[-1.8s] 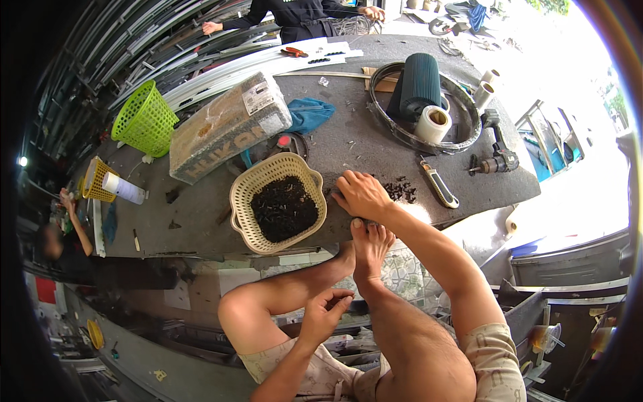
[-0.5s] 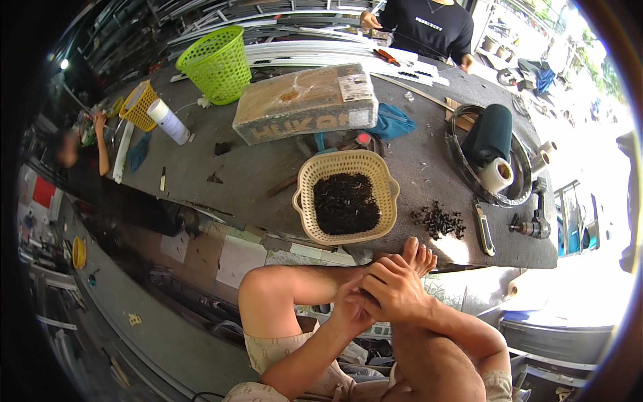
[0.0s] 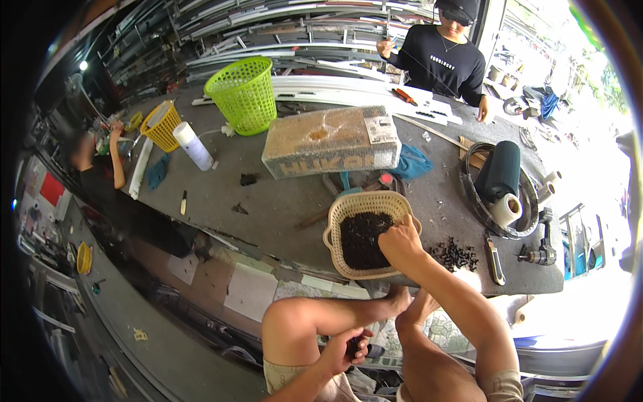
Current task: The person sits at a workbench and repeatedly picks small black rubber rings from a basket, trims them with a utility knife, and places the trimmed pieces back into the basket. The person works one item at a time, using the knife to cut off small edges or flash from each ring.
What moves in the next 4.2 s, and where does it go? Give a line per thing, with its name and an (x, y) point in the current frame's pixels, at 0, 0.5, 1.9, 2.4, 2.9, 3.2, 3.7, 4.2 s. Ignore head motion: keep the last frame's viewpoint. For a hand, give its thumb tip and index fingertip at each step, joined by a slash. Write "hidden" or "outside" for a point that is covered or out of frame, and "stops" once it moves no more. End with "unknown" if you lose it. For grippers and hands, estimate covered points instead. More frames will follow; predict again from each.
handful of small black parts: (353, 348) (354, 340) (352, 310) hidden hidden hidden hidden (352, 315)
small black piece: hidden (388, 245) (372, 277) (370, 287) (370, 287) (365, 291) hidden hidden
left hand: (359, 328)/(370, 335) (358, 315)/(370, 324) (357, 286)/(365, 279) (366, 290)/(365, 285) (372, 295)/(369, 284) (371, 293)/(368, 286) (360, 303)/(373, 300) (354, 295)/(368, 284)
right hand: (391, 248)/(392, 250) (392, 248)/(394, 244) (379, 276)/(379, 270) (377, 286)/(375, 279) (377, 290)/(375, 283) (378, 279)/(376, 274) (388, 251)/(389, 249) (388, 245)/(391, 241)

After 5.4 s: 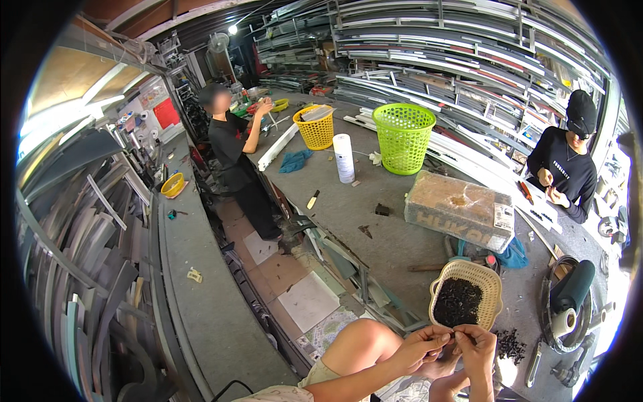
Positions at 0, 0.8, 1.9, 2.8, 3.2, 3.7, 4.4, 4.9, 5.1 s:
handful of small black parts: hidden hidden (402, 392) (409, 391) (407, 378) hidden hidden hidden hidden
left hand: (444, 335)/(450, 334) (443, 340)/(440, 341) (413, 383)/(420, 386) (426, 381)/(431, 387) (424, 367)/(432, 367) (432, 349)/(438, 346) (425, 352)/(422, 347) (430, 364)/(438, 350) (432, 360)/(434, 354)
right hand: (458, 335)/(457, 331) (454, 337)/(455, 332) outside (463, 325)/(465, 322) (468, 313)/(474, 312) (453, 347)/(454, 340) (445, 356)/(448, 347) (443, 359)/(444, 351) (445, 354)/(446, 349)

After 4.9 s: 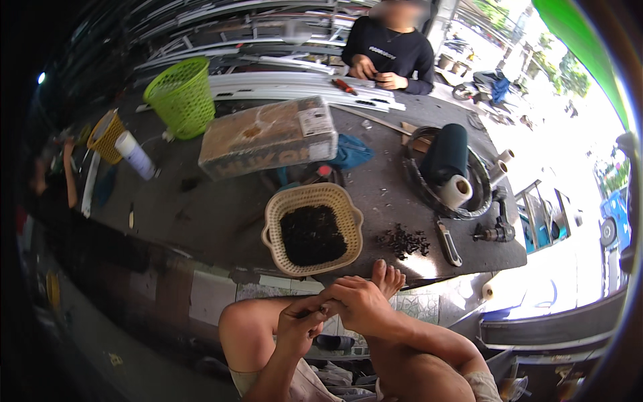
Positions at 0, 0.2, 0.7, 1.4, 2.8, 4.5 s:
handful of small black parts: hidden hidden hidden (312, 327) hidden (296, 318)
small black piece: hidden hidden hidden (334, 238) (324, 301) hidden
left hand: (323, 314)/(319, 296) (322, 309)/(319, 302) (320, 306)/(328, 301) (316, 304)/(326, 295) (320, 305)/(322, 302) (290, 290)/(302, 299)
right hand: (328, 307)/(322, 299) (326, 301)/(321, 296) (322, 254)/(323, 246) (336, 242)/(340, 236) (330, 299)/(325, 292) (398, 240)/(398, 235)

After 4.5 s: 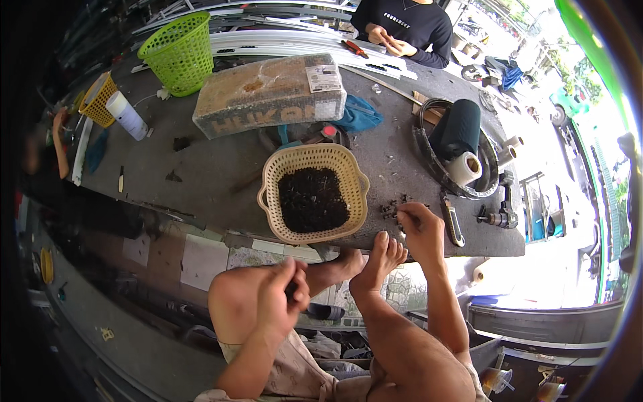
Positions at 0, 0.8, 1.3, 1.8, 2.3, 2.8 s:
handful of small black parts: (291, 290) (316, 312) (306, 307) hidden hidden hidden
small black piece: hidden hidden (330, 238) (321, 271) (320, 275) (321, 278)
left hand: (285, 260)/(298, 270) (318, 296)/(336, 293) (307, 285)/(317, 273) (309, 278)/(317, 267) (313, 278)/(315, 271) (316, 280)/(317, 274)
right hand: (404, 212)/(404, 207) (329, 213)/(337, 207) (335, 240)/(337, 230) (330, 267)/(327, 258) (326, 272)/(321, 263) (327, 274)/(323, 266)

